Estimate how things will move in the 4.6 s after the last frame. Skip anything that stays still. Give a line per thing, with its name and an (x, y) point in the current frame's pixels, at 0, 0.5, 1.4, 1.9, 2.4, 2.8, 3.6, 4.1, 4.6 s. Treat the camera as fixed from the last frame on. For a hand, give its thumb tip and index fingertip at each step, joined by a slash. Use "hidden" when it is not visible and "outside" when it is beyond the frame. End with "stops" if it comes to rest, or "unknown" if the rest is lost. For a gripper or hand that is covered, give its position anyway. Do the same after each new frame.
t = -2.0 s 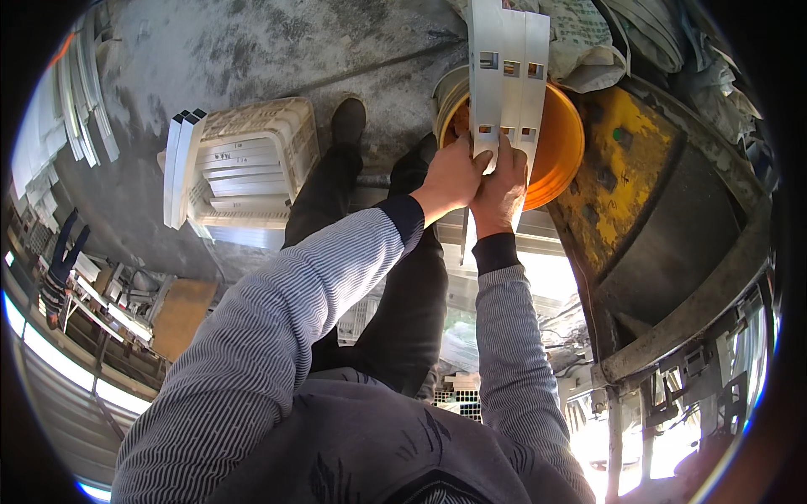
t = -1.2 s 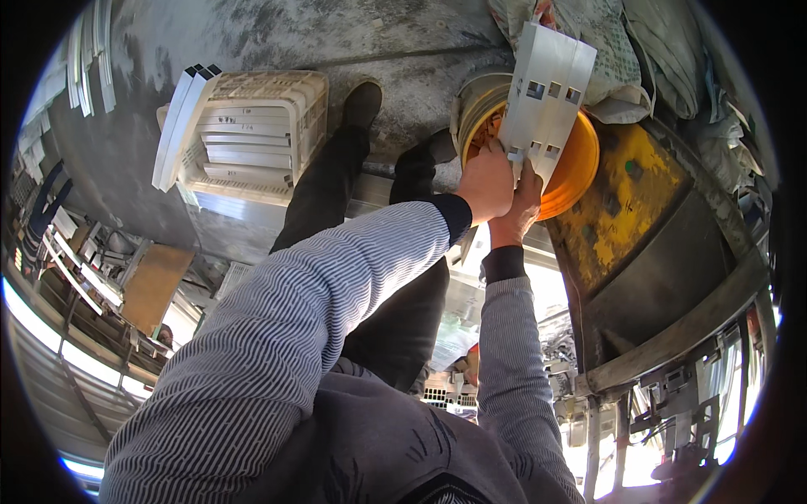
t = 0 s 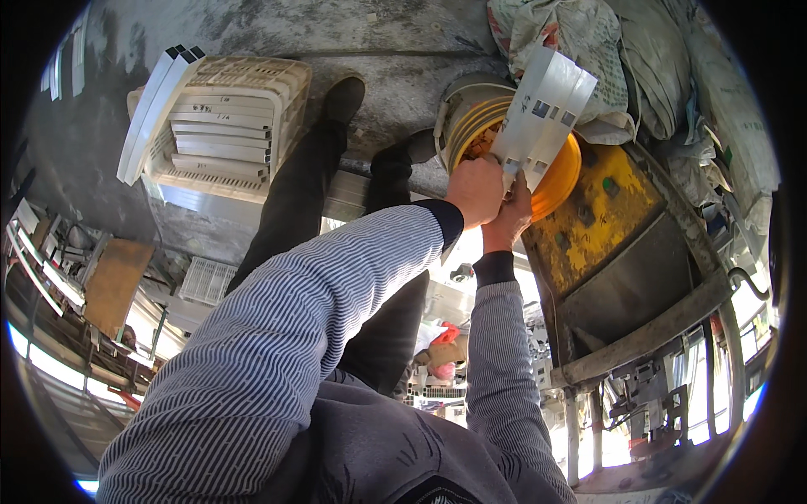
bunch of aluminium tubes with square holes: (530, 141) (527, 150) (521, 163) (528, 166) (629, 442) (629, 442) (502, 167) (518, 166) (523, 166)
long square aluminium tube: (156, 112) (156, 112) (159, 123) (189, 162) (182, 239) (167, 264) hidden hidden hidden
left hand: (488, 193)/(485, 173) (469, 166)/(460, 153) (195, 88)/(188, 65) (199, 171)/(184, 134) (196, 239)/(186, 210) (178, 271)/(158, 256) (180, 358)/(169, 345) (191, 353)/(181, 341) (200, 354)/(192, 344)
right hand: (485, 184)/(516, 167) (487, 199)/(523, 185) (435, 245)/(447, 220) (420, 267)/(431, 236) unknown

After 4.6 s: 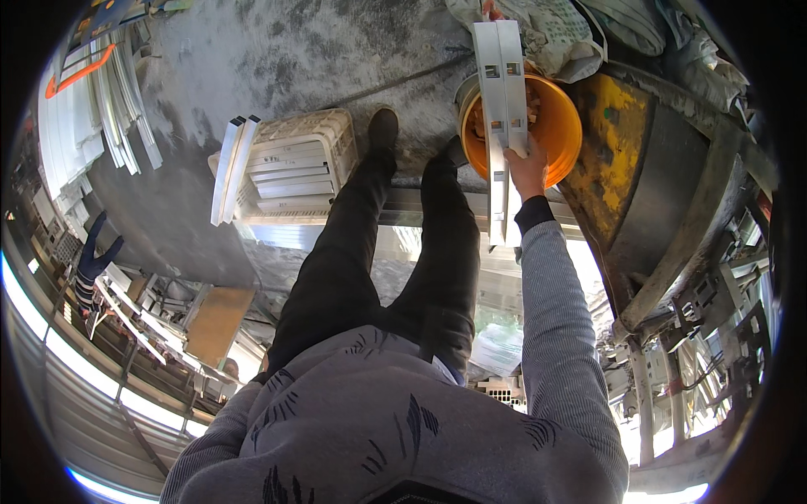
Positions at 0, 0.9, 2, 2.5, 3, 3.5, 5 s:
long square aluminium tube: hidden hidden (271, 226) (209, 136) (155, 151) hidden (409, 174)
left hand: (289, 352)/(282, 345) (299, 342)/(295, 336) (280, 242)/(268, 227) (273, 148)/(284, 128) (213, 171)/(163, 116) unknown
right hand: (509, 150)/(522, 136) (519, 150)/(520, 121) (485, 304)/(489, 293) (562, 253)/(587, 224) (473, 208)/(479, 177) (287, 233)/(274, 158) (588, 219)/(584, 200)

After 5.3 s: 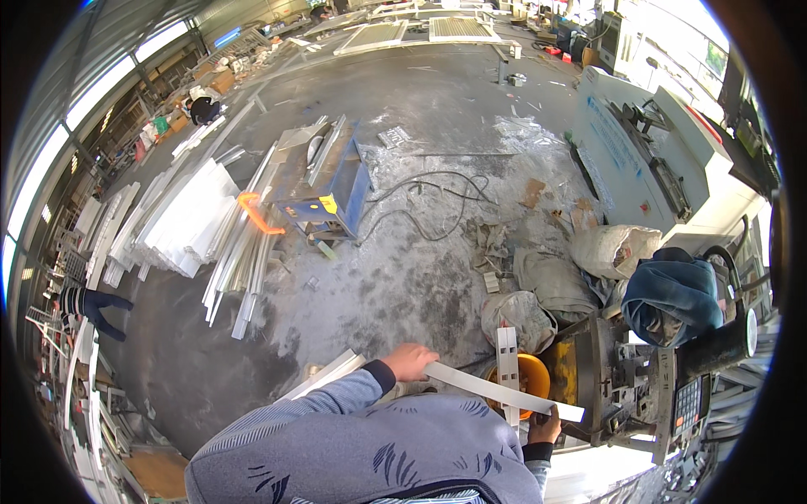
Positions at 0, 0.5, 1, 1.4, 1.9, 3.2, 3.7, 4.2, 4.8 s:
long square aluminium tube: (477, 386) (477, 395) (496, 394) (502, 393) (502, 399) (516, 404) (509, 405) (520, 399) (523, 397)
left hand: (425, 378)/(431, 363) (420, 388)/(428, 372) (422, 389)/(423, 374) (428, 399)/(428, 386) (445, 410)/(455, 394) (454, 420)/(460, 400) (450, 417)/(454, 400) (444, 414)/(449, 396) (448, 413)/(453, 392)
right hand: (546, 408)/(545, 404) (545, 413)/(544, 408) (550, 400)/(550, 396) (562, 392)/(562, 387) (580, 396)/(585, 392) (576, 395)/(582, 388) (575, 396)/(581, 393) (571, 391)/(577, 386) (575, 389)/(580, 384)

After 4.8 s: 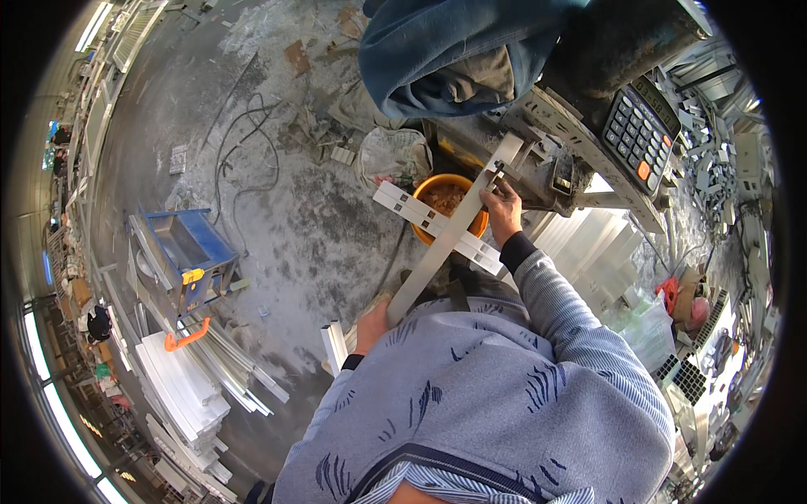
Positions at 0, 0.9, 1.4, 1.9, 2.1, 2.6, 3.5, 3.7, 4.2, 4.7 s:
long square aluminium tube: (444, 246) (444, 251) (455, 237) (477, 205) (472, 211) (468, 220) (456, 204) stops
left hand: (404, 321)/(389, 300) (421, 300)/(411, 282) (459, 252)/(445, 231) (491, 205)/(475, 185) (487, 214)/(469, 193) (480, 230)/(468, 214) (467, 217)/(456, 202) (464, 218)/(454, 200) (459, 220)/(448, 199) (463, 215)/(445, 204)
right hand: (483, 189)/(484, 177) (496, 189)/(501, 169) (506, 209)/(510, 184) (526, 248)/(533, 226) (588, 227)/(608, 216) (619, 203)/(618, 198) (553, 201)/(567, 186) (548, 209)/(561, 192) (547, 214)/(558, 196) (550, 206)/(560, 189)

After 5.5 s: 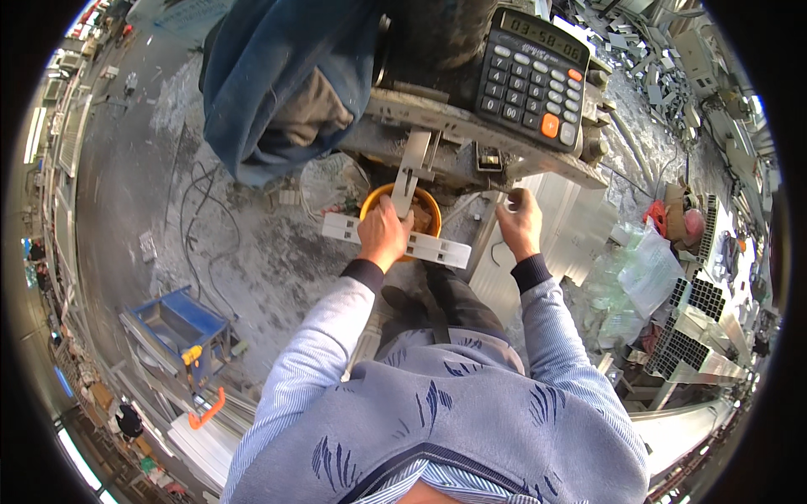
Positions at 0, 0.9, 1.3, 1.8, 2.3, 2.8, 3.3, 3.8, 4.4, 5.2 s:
long square aluminium tube: (396, 214) (403, 205) (409, 194) (410, 189) (395, 180) (394, 175) (392, 175) (388, 238) (398, 224) (398, 228)
left hand: (411, 212)/(389, 206) (420, 205)/(400, 194) (426, 190)/(403, 180) (424, 190)/(406, 184) (402, 187)/(393, 184) (397, 186)/(388, 182) (396, 185)/(387, 182) (390, 268)/(378, 261) (407, 238)/(388, 233) (407, 239)/(388, 235)
right hand: (499, 203)/(513, 190) (492, 191)/(499, 156) (456, 189)/(451, 180) (438, 154)/(414, 154) (421, 149)/(398, 153) (418, 143)/(396, 153) (420, 145)/(396, 150) (407, 223)/(380, 230) (417, 199)/(394, 201) (493, 181)/(500, 153)

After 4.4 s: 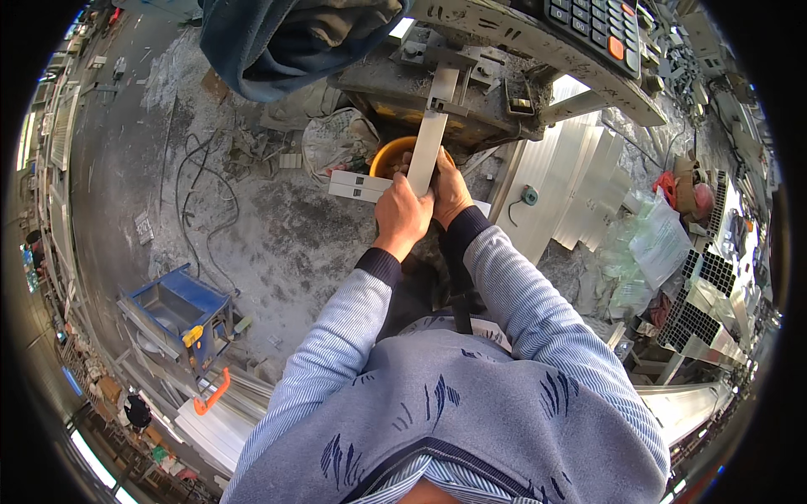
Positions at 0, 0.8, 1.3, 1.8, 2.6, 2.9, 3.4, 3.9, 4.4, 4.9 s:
long square aluminium tube: (419, 174) (419, 178) (419, 177) (408, 152) (398, 141) (401, 145) (405, 148) (416, 178) (415, 195) (417, 177)
left hand: (429, 189)/(407, 184) (429, 190)/(407, 187) (430, 190)/(409, 187) (418, 187)/(397, 176) (415, 185)/(409, 182) (413, 189)/(408, 182) (412, 190)/(409, 185) (415, 242)/(410, 235) (406, 277)/(401, 268) (414, 249)/(407, 237)
right hand: (440, 146)/(414, 148) (519, 130)/(526, 102) (517, 138)/(524, 100) (401, 132)/(402, 129) (377, 152)/(377, 127) (388, 134)/(384, 129) (394, 132)/(390, 132) (399, 182)/(396, 184) (389, 220)/(389, 222) (396, 190)/(394, 193)

